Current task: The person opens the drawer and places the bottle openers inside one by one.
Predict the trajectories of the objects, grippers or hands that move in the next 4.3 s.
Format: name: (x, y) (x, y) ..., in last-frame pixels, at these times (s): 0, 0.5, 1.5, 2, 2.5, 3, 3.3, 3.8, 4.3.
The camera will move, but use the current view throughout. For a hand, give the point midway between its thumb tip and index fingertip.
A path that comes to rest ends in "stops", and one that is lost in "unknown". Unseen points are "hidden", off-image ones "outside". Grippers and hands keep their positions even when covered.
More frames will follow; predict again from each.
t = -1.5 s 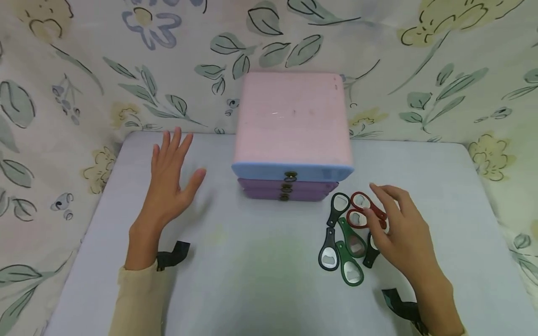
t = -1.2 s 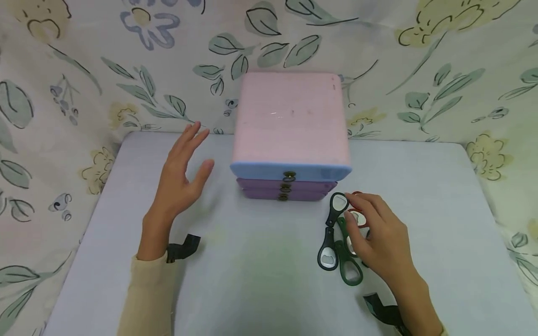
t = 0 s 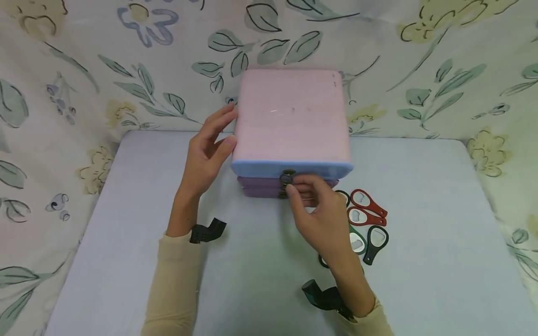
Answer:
blue plastic drawer: (292, 170) (292, 170) (292, 174) (291, 179) (293, 184) (291, 191) (291, 194) (291, 198) (291, 200)
right hand: (289, 187) (282, 183) (284, 190) (284, 204) (288, 216) (282, 229) (282, 235) (284, 247) (285, 249)

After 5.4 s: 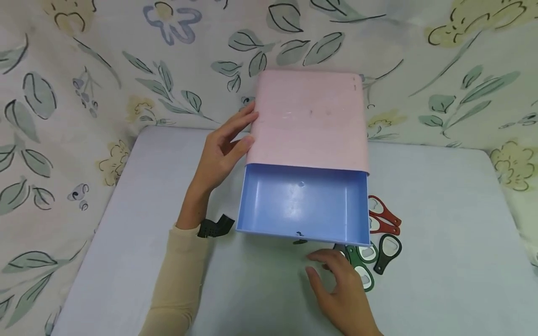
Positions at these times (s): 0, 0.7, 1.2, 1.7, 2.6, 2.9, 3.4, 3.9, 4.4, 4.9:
black bottle opener: (339, 247) (339, 247) (335, 254) (334, 255) (317, 251) (311, 252) (307, 254) (306, 258) (298, 257) (303, 267)
right hand: (307, 265) (326, 263) (336, 266) (337, 266) (316, 258) (306, 259) (309, 256) (308, 257) (304, 259) (302, 272)

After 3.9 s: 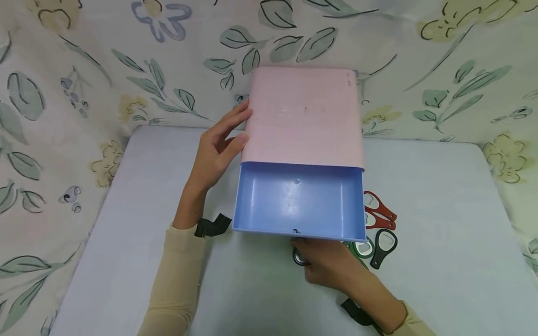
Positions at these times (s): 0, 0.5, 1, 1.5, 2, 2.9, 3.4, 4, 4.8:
black bottle opener: (301, 257) (297, 256) (302, 266) (316, 280) (360, 278) (397, 241) (398, 215) (374, 193) (324, 181)
right hand: (304, 254) (301, 257) (299, 269) (313, 283) (348, 279) (388, 244) (389, 218) (363, 198) (319, 184)

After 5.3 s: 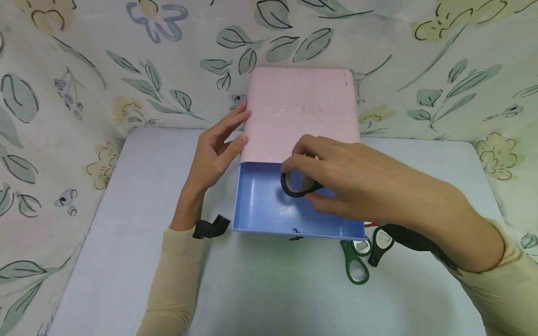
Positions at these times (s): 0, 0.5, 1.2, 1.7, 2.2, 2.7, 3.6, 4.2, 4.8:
black bottle opener: (303, 183) (295, 200) stops
green bottle opener: (355, 263) (355, 263) (355, 263) (355, 263) (355, 263) (355, 263) (352, 261) (351, 266) (347, 273)
right hand: (296, 189) (294, 190) (322, 202) (367, 210) (386, 232) (356, 263) (352, 266) (355, 275) (350, 279)

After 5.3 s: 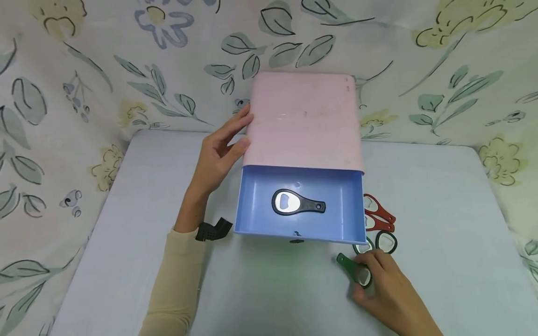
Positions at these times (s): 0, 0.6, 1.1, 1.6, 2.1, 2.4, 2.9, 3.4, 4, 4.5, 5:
green bottle opener: (355, 271) (382, 253) (395, 243) (396, 230) (389, 213) (381, 203) (337, 185) (308, 181) (293, 189) (281, 189) (279, 196)
right hand: (357, 277) (384, 262) (396, 249) (401, 234) (393, 219) (384, 209) (345, 193) (314, 187) (301, 198) (288, 193) (302, 201)

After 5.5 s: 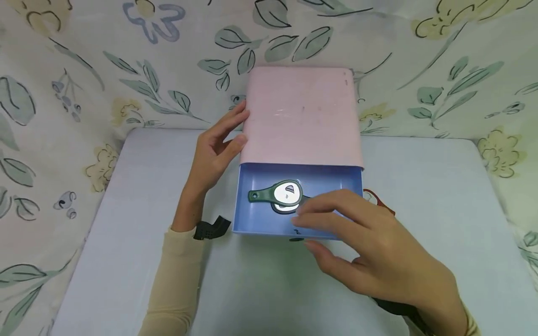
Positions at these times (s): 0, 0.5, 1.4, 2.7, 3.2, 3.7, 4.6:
blue plastic drawer: (299, 201) (299, 201) (300, 201) (300, 192) (300, 184) (301, 176) (301, 170)
right hand: (305, 241) (274, 290) (286, 252) (291, 229) (290, 208) (290, 191) (289, 183)

